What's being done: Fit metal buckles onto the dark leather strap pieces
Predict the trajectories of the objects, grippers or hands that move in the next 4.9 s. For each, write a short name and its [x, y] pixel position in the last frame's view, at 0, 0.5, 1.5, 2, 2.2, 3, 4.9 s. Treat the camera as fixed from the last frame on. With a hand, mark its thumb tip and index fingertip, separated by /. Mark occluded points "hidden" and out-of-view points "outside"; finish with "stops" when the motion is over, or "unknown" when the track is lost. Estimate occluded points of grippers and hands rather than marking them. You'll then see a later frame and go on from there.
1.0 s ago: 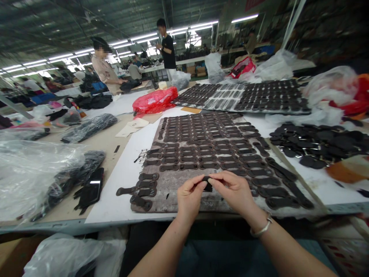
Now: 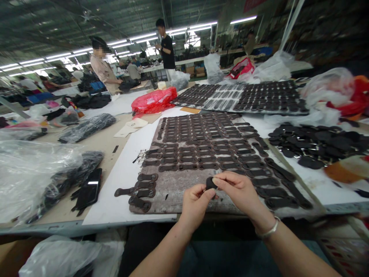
left hand: [214, 190]/[216, 196] [215, 193]/[216, 203] [207, 188]/[213, 189] [205, 186]/[208, 183] [204, 186]/[207, 187] [203, 186]/[203, 185] [142, 155]/[146, 158]
right hand: [215, 180]/[212, 183] [213, 189]/[210, 186] [213, 187]/[216, 197] [211, 189]/[221, 198] [208, 193]/[212, 198] [207, 186]/[212, 193] unknown

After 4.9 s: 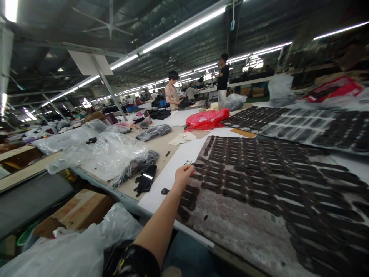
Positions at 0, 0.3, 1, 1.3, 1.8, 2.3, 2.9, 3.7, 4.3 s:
dark leather strap piece: [261, 205] [261, 205] [261, 205] [261, 205] [260, 209] [253, 219] [237, 207] [246, 225] [244, 217]
metal buckle: hidden hidden [190, 162] [187, 151] [216, 191] [224, 206] hidden hidden hidden

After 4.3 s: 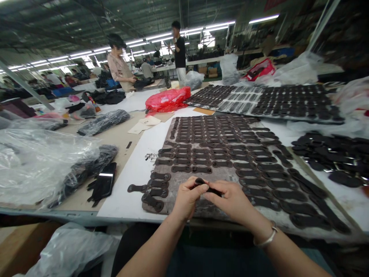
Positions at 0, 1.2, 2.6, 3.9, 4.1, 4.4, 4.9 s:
dark leather strap piece: [209, 188] [201, 190] [207, 190] [208, 188] [211, 187] [217, 185] [212, 184]
metal buckle: hidden [189, 188] hidden [207, 188] [208, 188] [210, 190] hidden
left hand: [207, 186]/[208, 185] [191, 181]/[187, 168] [207, 184]/[212, 178] [211, 190]/[204, 186] [213, 191]/[204, 183] [220, 195]/[219, 184] [214, 190]/[215, 185]
right hand: [206, 194]/[202, 192] [209, 195]/[203, 192] [208, 192]/[206, 185] [210, 204]/[216, 164] [207, 201]/[220, 163] [217, 188]/[226, 157] [217, 185]/[213, 174]

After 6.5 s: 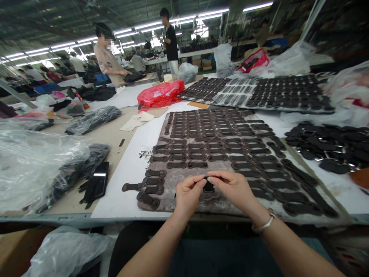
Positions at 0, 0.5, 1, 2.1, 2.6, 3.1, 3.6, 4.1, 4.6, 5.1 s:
dark leather strap piece: [209, 185] [208, 184] [210, 181] [219, 183] [216, 184] [212, 181] [214, 188] [211, 186] [216, 187] hidden
left hand: [205, 181]/[206, 177] [205, 180]/[204, 175] [212, 186]/[213, 191] [216, 190]/[215, 197] [214, 189]/[214, 195] [214, 188]/[212, 194] [218, 193]/[220, 194] [213, 189]/[212, 198] [215, 193]/[214, 197] [212, 187]/[214, 186]
right hand: [211, 178]/[207, 173] [210, 181]/[208, 181] [212, 179]/[209, 181] [213, 180]/[214, 186] [209, 181]/[214, 189] [212, 180]/[224, 190] [218, 188]/[215, 183] [213, 183]/[210, 188] [216, 187]/[216, 191] [338, 143]/[306, 149]

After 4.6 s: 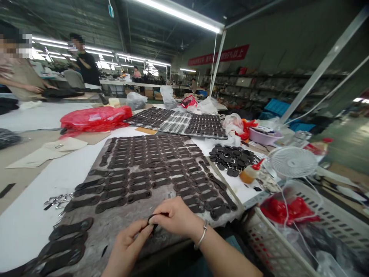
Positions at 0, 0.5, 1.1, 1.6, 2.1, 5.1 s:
dark leather strap piece: [139, 196] [139, 196] [139, 196] [139, 198] [122, 212] hidden
left hand: [151, 228]/[152, 234] [148, 222]/[153, 219] [110, 212]/[118, 209] [102, 211]/[107, 204] [95, 212]/[104, 204] unknown
right hand: [150, 221]/[151, 226] [224, 161]/[213, 166] [142, 196]/[139, 194] [141, 200]/[144, 198] [134, 206]/[129, 212] unknown

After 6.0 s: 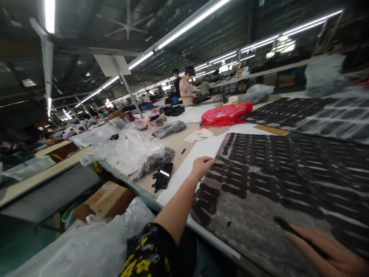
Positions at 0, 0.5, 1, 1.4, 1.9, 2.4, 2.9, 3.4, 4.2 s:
dark leather strap piece: hidden [294, 237] [299, 240] [312, 242] [294, 235] [294, 232] [290, 233] [293, 234] [286, 237]
metal buckle: hidden hidden [205, 160] [265, 198] [267, 208] [274, 218] [279, 225] [295, 236] [288, 237]
left hand: [214, 163]/[215, 163] [203, 164]/[202, 162] [202, 162]/[203, 162] [249, 203]/[262, 205] [267, 208]/[265, 202] [262, 209]/[269, 215] [276, 225]/[277, 210] [291, 240]/[292, 223] [297, 247]/[282, 227]

